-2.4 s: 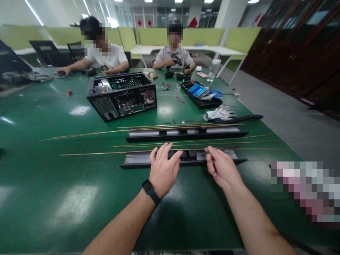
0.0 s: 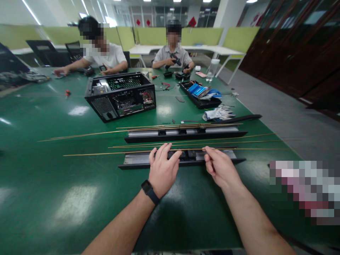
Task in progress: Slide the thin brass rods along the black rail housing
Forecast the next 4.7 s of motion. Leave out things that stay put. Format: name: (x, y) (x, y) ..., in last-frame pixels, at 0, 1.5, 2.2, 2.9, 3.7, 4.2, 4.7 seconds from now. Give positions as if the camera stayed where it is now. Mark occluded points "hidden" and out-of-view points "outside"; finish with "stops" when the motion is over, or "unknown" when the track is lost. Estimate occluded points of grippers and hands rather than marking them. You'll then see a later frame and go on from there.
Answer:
thin brass rod: (182, 149) (184, 150) (186, 150) stops

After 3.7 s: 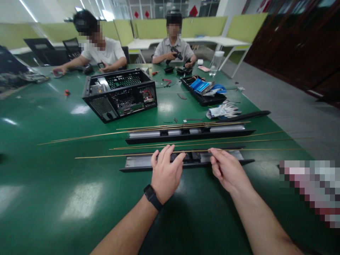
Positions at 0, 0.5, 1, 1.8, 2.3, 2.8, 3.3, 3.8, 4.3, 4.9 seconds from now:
thin brass rod: (191, 151) (193, 151) (191, 151) (194, 151) stops

